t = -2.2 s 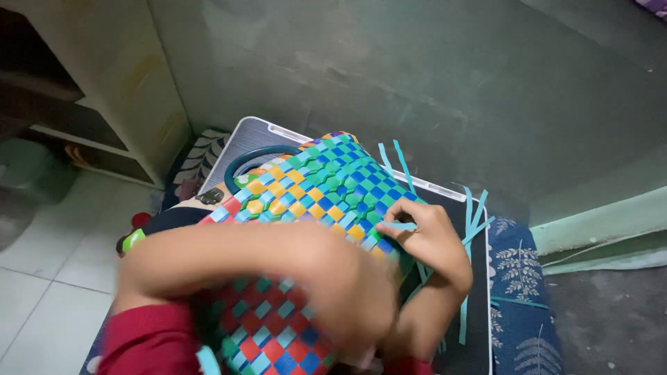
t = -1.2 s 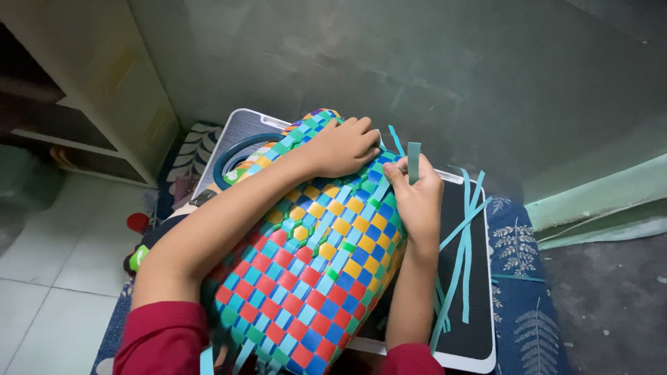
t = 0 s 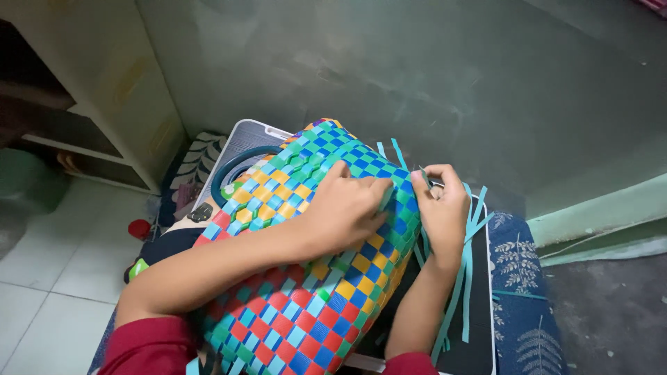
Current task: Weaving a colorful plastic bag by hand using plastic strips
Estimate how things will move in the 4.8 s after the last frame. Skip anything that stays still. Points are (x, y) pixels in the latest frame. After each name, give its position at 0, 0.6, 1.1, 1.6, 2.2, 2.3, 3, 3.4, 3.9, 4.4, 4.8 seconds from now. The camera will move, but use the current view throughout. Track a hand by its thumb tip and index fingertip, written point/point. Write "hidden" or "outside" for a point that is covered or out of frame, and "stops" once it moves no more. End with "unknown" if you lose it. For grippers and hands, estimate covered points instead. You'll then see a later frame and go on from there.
multicolored woven plastic bag: (307, 262) (314, 267) (312, 265) (315, 260) (314, 260) (314, 259) (311, 263) (315, 264) (311, 270) (312, 276) (304, 215)
light blue plastic strip: (426, 179) (426, 186) (422, 186) (416, 185) (416, 186) (415, 186) (408, 185) (403, 183) (398, 184) stops
left hand: (381, 209)/(385, 187) (378, 207)/(370, 209) (382, 197)/(371, 207) (387, 200)/(370, 203) (383, 211)/(374, 211) (382, 211)/(372, 211) (381, 215)/(371, 213) (383, 208)/(366, 214) (384, 206)/(375, 213) (383, 203)/(380, 198) (379, 205)/(373, 215)
right hand: (414, 178)/(420, 177) (411, 173)/(411, 171) (411, 178)/(411, 174) (407, 182)/(412, 174) (405, 182)/(411, 174) (405, 184)/(411, 175) (406, 190)/(410, 177) (405, 191)/(409, 177) (403, 194)/(409, 178) stops

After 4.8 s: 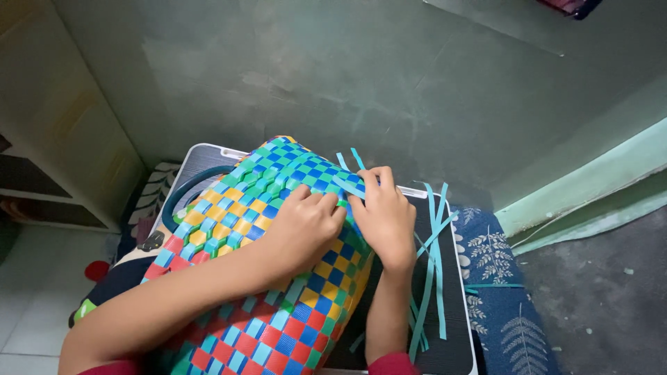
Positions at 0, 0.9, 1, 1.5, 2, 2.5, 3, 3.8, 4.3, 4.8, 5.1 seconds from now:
multicolored woven plastic bag: (261, 229) (257, 231) (257, 230) (253, 232) (247, 233) (252, 237) (255, 236) (254, 235) (279, 287) (291, 265) (287, 257)
light blue plastic strip: (351, 189) (349, 188) (349, 187) (349, 190) (349, 191) (350, 194) (331, 198) (339, 202) (425, 236) (393, 293) (398, 336)
left hand: (333, 209)/(328, 221) (334, 213)/(330, 224) (333, 212)/(330, 223) (329, 214)/(327, 220) (328, 213)/(325, 221) (339, 233)/(321, 228) (334, 221)/(326, 222) (331, 221)/(329, 218) (354, 202)/(352, 209) (347, 169)/(345, 163) (343, 170)/(331, 160)
right hand: (353, 196)/(360, 180) (351, 193)/(357, 178) (351, 192)/(357, 178) (351, 196)/(357, 180) (351, 197)/(355, 181) (351, 200)/(356, 181) (329, 185)/(337, 191) (336, 190)/(338, 190) (424, 251)/(413, 178) (396, 287)/(388, 262) (402, 334)/(397, 328)

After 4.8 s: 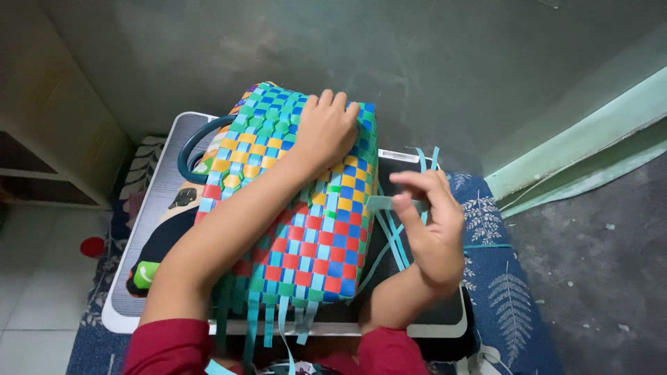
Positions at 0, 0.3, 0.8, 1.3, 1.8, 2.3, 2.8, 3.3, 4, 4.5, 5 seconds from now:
multicolored woven plastic bag: (297, 208) (293, 202) (293, 196) stops
light blue plastic strip: (394, 203) (399, 231) (454, 226) (476, 213) (496, 205) (511, 239) (468, 169) (475, 147) (452, 152) (432, 159) (439, 145)
left hand: (350, 120)/(349, 114) (346, 121)/(336, 111) stops
right hand: (397, 196)/(390, 179) (403, 226)/(398, 228) (506, 210)/(489, 212) (556, 211)/(525, 210) (567, 225)/(549, 231) (594, 264)/(601, 251) (550, 197)/(572, 182) (547, 197)/(584, 185) (545, 182)/(555, 176) (520, 181)/(537, 161) (508, 183)/(533, 152)

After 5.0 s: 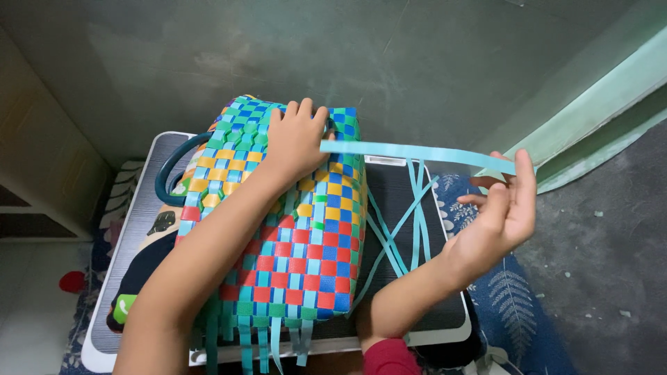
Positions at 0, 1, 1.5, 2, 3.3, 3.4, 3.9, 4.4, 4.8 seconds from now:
multicolored woven plastic bag: (281, 211) (286, 212) (293, 210) (297, 211) (296, 236) (296, 236) (296, 236) (296, 236) (297, 213)
light blue plastic strip: (427, 153) (311, 268) (281, 280) (243, 296) outside outside (454, 340) (467, 308) (429, 339)
left hand: (330, 133)/(321, 122) (339, 129)/(325, 120) (342, 137)/(332, 124) (348, 131)/(335, 122) (364, 336)/(380, 320) (379, 325)/(392, 311) (444, 288)/(428, 290) (409, 214)/(419, 200) (373, 125)/(362, 128)
right hand: (499, 186)/(520, 154) (370, 301)/(381, 304) unknown

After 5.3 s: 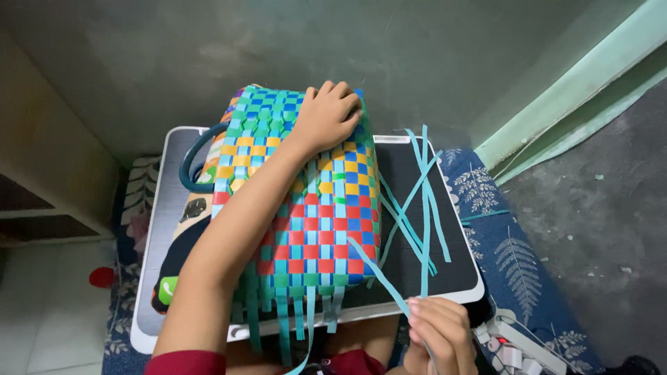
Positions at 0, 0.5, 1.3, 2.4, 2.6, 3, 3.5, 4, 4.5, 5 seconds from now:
light blue plastic strip: (404, 307) (381, 301) (375, 292) (443, 321) (417, 305) (386, 331) (376, 338) (369, 339) (362, 354) (366, 348)
left hand: (359, 110)/(355, 109) (357, 114)/(353, 108) (354, 117)/(353, 111) (360, 111)/(352, 91) stops
right hand: (417, 332)/(411, 318) (385, 321)/(378, 308) (345, 239)/(343, 235) (400, 287)/(404, 276) (396, 293)/(396, 284) (380, 302)/(372, 296) (373, 302)/(368, 301) (365, 297)/(363, 295) (356, 315)/(357, 310) (359, 310)/(358, 295)

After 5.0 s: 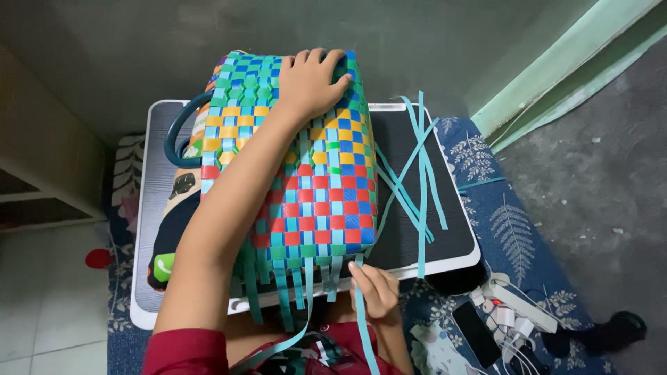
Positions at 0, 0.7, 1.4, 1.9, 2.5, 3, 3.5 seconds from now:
light blue plastic strip: (362, 316) (364, 314) (368, 329) (352, 329) (356, 318) stops
right hand: (354, 280)/(353, 265) (358, 279)/(354, 275) (355, 268)/(345, 279) (351, 266)/(340, 278) (343, 275)/(335, 287) (349, 280)/(341, 291) (349, 269)/(341, 283)

